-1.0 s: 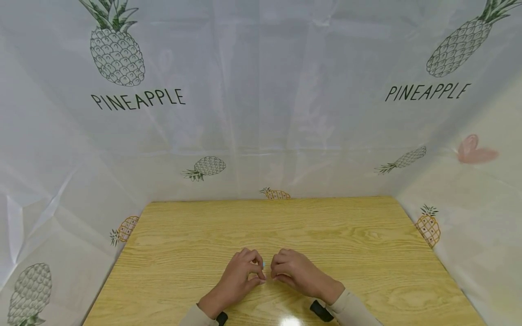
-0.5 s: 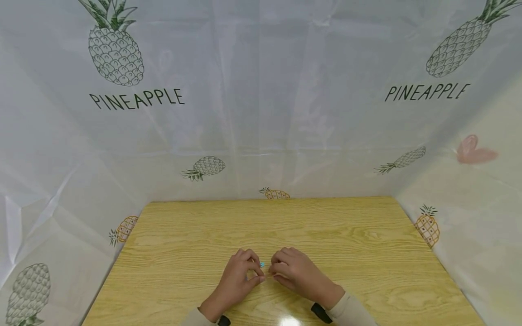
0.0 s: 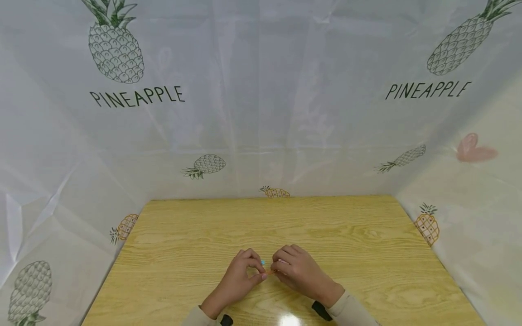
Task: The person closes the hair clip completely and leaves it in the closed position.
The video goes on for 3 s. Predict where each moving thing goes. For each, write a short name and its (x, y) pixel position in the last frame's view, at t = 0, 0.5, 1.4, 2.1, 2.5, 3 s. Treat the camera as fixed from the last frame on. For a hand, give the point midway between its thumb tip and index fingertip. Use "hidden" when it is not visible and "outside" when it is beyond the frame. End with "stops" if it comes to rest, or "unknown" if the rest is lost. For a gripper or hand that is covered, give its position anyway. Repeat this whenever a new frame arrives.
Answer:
left hand: (268, 282) (271, 278) (278, 279) stops

